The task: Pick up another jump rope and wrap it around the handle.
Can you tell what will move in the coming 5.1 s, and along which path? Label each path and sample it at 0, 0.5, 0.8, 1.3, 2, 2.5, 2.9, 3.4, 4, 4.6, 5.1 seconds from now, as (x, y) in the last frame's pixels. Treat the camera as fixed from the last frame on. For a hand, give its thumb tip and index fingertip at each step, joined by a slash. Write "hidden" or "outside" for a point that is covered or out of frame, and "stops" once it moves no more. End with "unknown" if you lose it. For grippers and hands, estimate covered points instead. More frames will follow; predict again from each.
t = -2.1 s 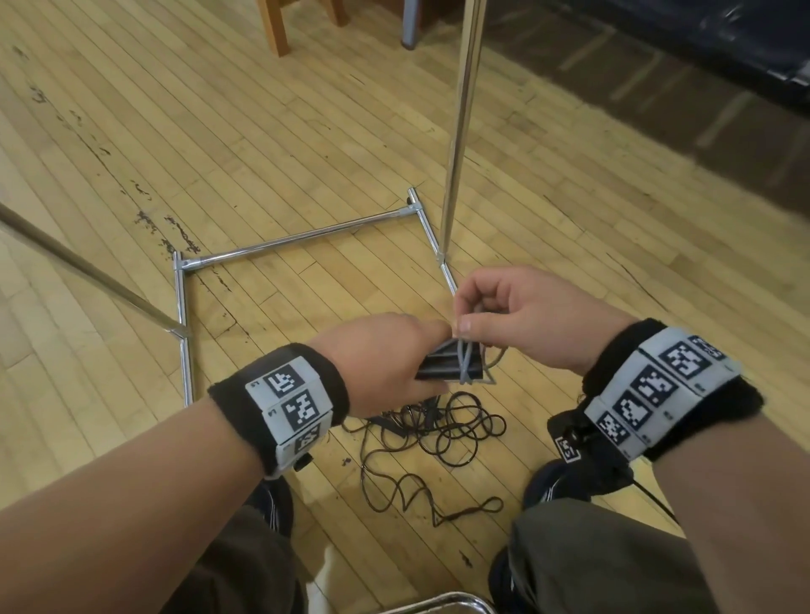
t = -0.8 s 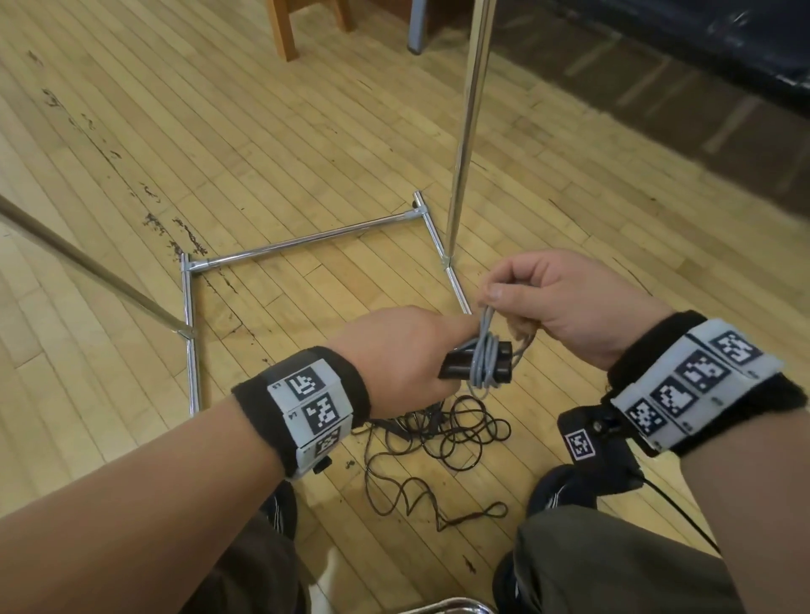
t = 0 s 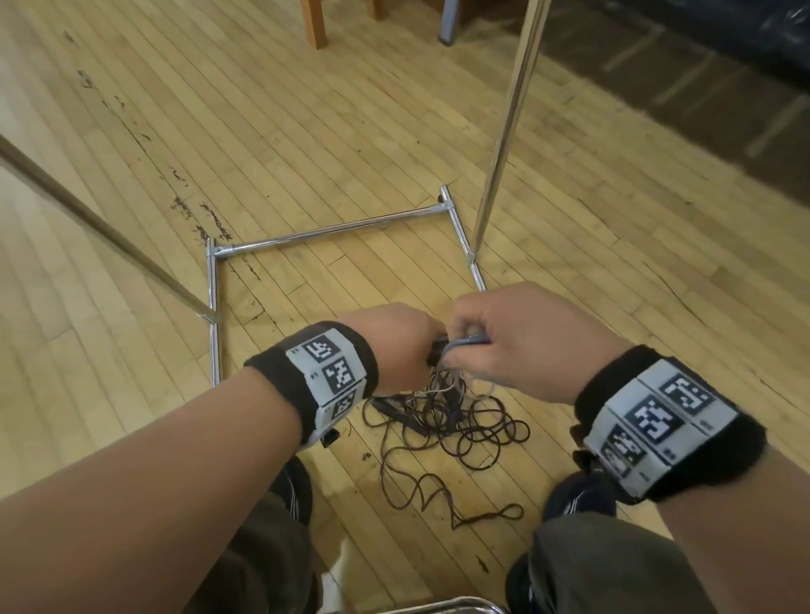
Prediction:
gray jump rope with black handles: (439, 349) (455, 333) (457, 245) (443, 269) (509, 313) (466, 409) (439, 268) (448, 255) (463, 400) (454, 300) (444, 277)
left hand: (421, 356)/(423, 364) (454, 328)/(447, 308) (439, 234)/(443, 269) (462, 275)/(465, 307) (511, 364)/(502, 353) (439, 430)/(443, 400) (454, 315)/(440, 301) (450, 268)/(445, 294) (451, 419)/(448, 413) (473, 317)/(457, 329) (445, 275)/(460, 309)
right hand: (442, 354)/(460, 350) (458, 344)/(464, 350) (473, 276)/(470, 287) (435, 315)/(460, 347) (501, 346)/(502, 353) (463, 369)/(476, 374) (465, 316)/(466, 345) (477, 317)/(487, 357) (460, 369)/(468, 384) (465, 324)/(466, 355) (460, 313)/(457, 329)

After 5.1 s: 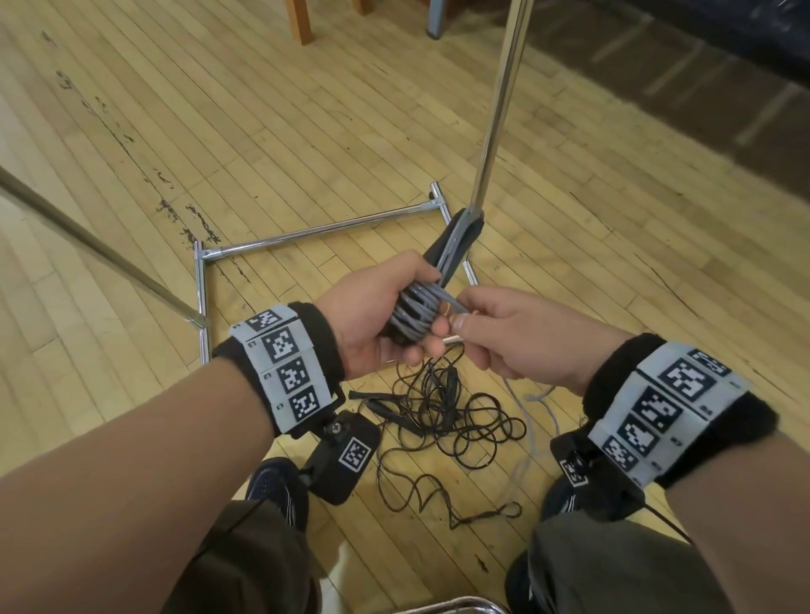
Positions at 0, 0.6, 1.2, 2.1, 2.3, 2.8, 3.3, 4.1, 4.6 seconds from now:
gray jump rope with black handles: (433, 279) (422, 262) (418, 250) (450, 398) (417, 311) (426, 281) (431, 284) (419, 279) (402, 258)
left hand: (434, 276)/(450, 312) (428, 256)/(446, 275) (438, 255)/(434, 270) (435, 420)/(430, 408) (411, 333)/(409, 335) (443, 272)/(434, 298) (449, 285)/(442, 308) (433, 265)/(438, 278) (416, 261)/(424, 263)
right hand: (450, 316)/(448, 332) (418, 306)/(435, 280) (424, 297)/(439, 285) (452, 356)/(470, 366) (440, 332)/(458, 359) (453, 322)/(460, 346) (443, 328)/(442, 342) (457, 312)/(466, 343) (464, 310)/(472, 343)

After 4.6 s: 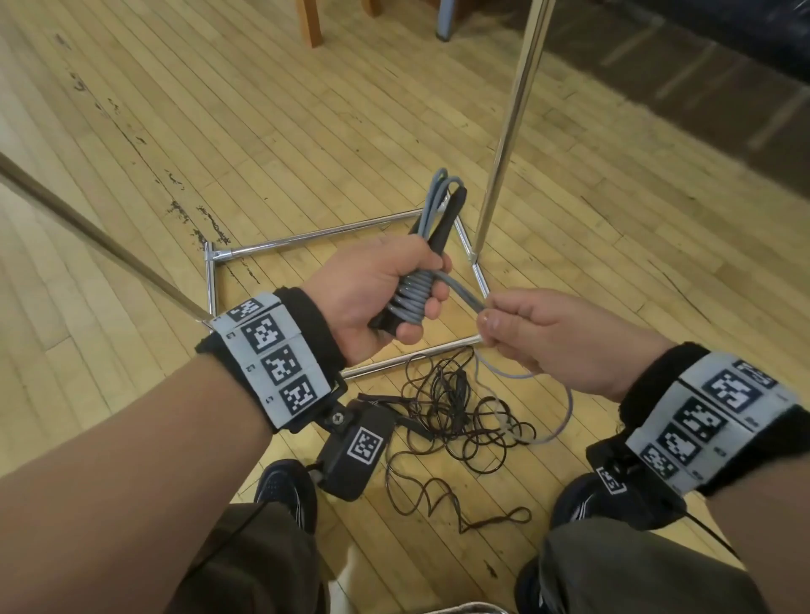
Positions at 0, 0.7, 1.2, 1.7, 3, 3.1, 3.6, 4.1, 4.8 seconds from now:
gray jump rope with black handles: (421, 263) (457, 431) (439, 310) (446, 313) (448, 295) (449, 296) (458, 417) (433, 304) (452, 303)
left hand: (435, 267)/(444, 269) (446, 451)/(441, 431) (452, 334)/(444, 331) (455, 281)/(459, 326) (456, 278)/(448, 308) (450, 272)/(452, 305) (481, 412)/(474, 399) (439, 309)/(433, 323) (464, 274)/(464, 297)
right hand: (483, 316)/(491, 349) (464, 362)/(478, 371) (478, 324)/(487, 351) (486, 321)/(494, 327) (465, 313)/(474, 335) (466, 317)/(477, 335) (472, 346)/(460, 355) (465, 316)/(475, 341) (475, 312)/(478, 322)

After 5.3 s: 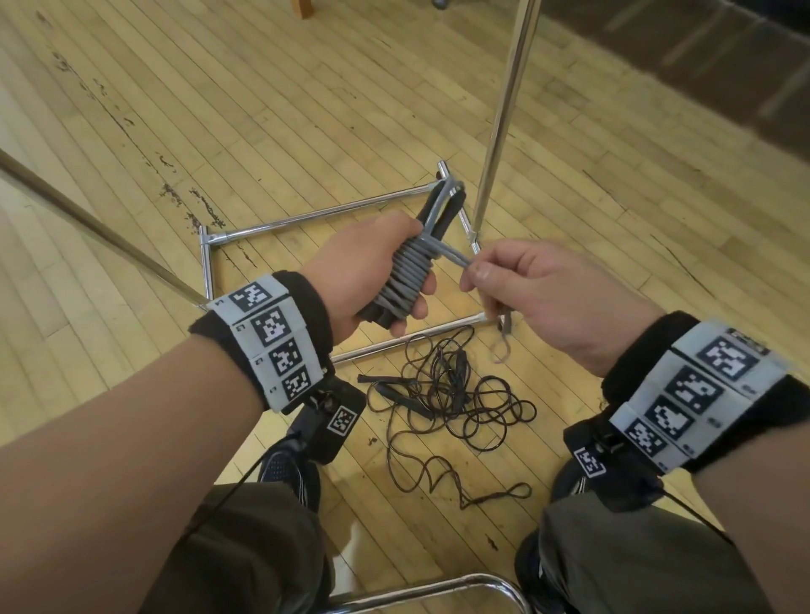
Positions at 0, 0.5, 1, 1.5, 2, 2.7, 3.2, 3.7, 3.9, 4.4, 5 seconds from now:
gray jump rope with black handles: (418, 256) (434, 277) (436, 308) (445, 365) (452, 354) (431, 269) (429, 276) (436, 289) (439, 270) (439, 268) (437, 285)
left hand: (415, 225)/(428, 252) (469, 247)/(455, 276) (473, 295)/(458, 309) (472, 402)/(441, 386) (466, 378)/(457, 354) (441, 281)/(453, 241) (446, 294)/(442, 295) (462, 260)/(454, 286) (464, 265)/(455, 287) (458, 244)/(452, 271) (471, 256)/(444, 275)
right hand: (476, 269)/(465, 293) (471, 296)/(475, 313) (462, 321)/(455, 325) (457, 334)/(457, 347) (468, 314)/(456, 322) (453, 297)/(454, 319) (460, 290)/(466, 310) (460, 289)/(462, 307) (470, 289)/(449, 338) (468, 294)/(449, 302) (462, 305)/(485, 339)

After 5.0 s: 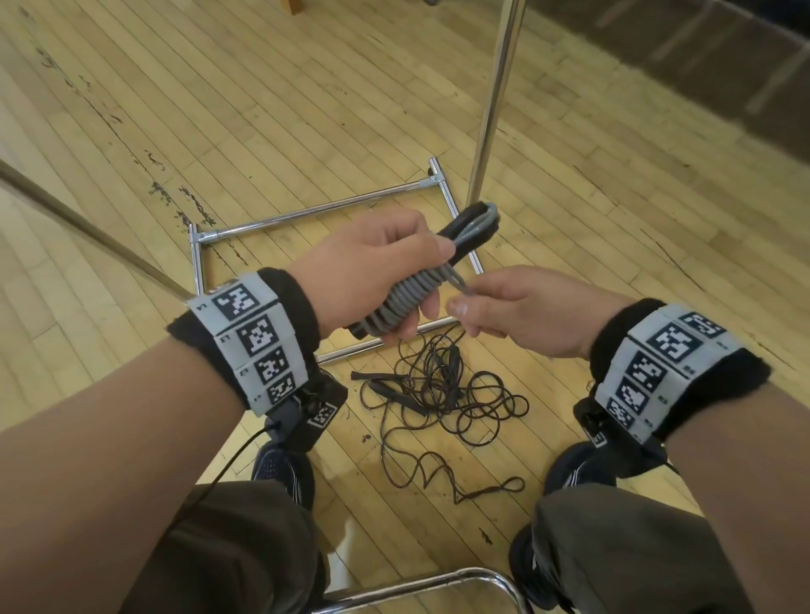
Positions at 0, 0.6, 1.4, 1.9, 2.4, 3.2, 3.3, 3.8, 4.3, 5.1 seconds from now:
gray jump rope with black handles: (424, 279) (396, 300) (435, 369) (398, 336) (417, 312) (427, 304) (427, 301) (424, 298) (429, 306) (424, 295)
left hand: (456, 249)/(430, 267) (418, 298)/(411, 309) (497, 351)/(471, 383) (445, 316)/(447, 313) (448, 276)/(446, 283) (446, 305)/(443, 294) (444, 301)/(441, 289) (444, 300)/(439, 288) (445, 309)/(432, 303) (459, 285)/(443, 293)
right hand: (449, 298)/(474, 332) (422, 286)/(453, 316) (479, 336)/(472, 343) (442, 286)/(443, 295) (470, 275)/(465, 281) (469, 313)/(464, 311) (465, 315)/(466, 316) (461, 307)/(464, 305) (469, 281)/(458, 284) (451, 259)/(462, 262)

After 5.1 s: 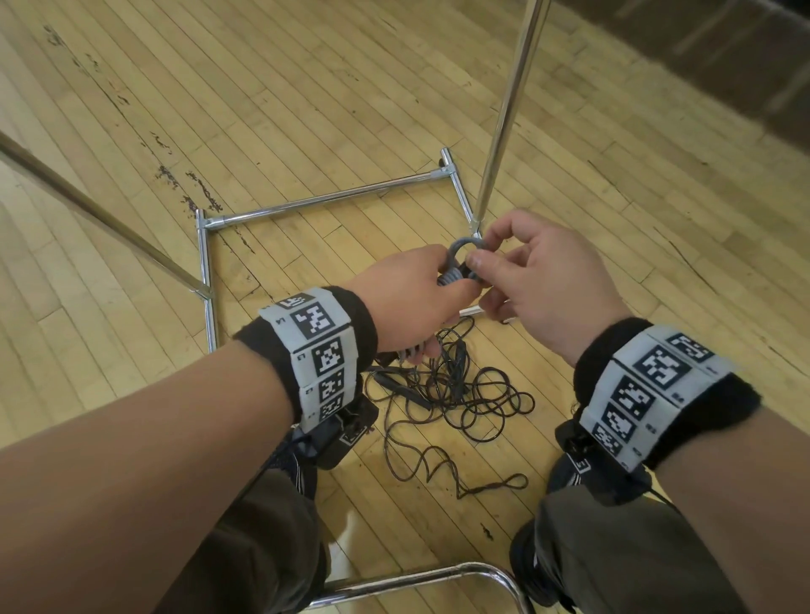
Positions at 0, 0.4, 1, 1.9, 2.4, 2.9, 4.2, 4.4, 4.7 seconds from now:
gray jump rope with black handles: (440, 289) (438, 282) (438, 269) (470, 278) (487, 266) (484, 261) (503, 295) (520, 286) (545, 307)
left hand: (476, 280)/(459, 287) (471, 273)/(455, 281) (469, 263)/(452, 269) (501, 195)/(505, 251) (520, 189)/(520, 233) (530, 216)/(516, 212) (576, 254)/(530, 274) (586, 269)/(551, 275) (609, 209)/(586, 287)
right hand: (470, 253)/(481, 256) (460, 249)/(468, 246) (458, 243)/(471, 236) (518, 232)/(529, 196) (537, 234)/(543, 197) (556, 236)/(563, 201) (591, 182)/(584, 212) (617, 174)/(601, 209) (639, 162)/(615, 197)

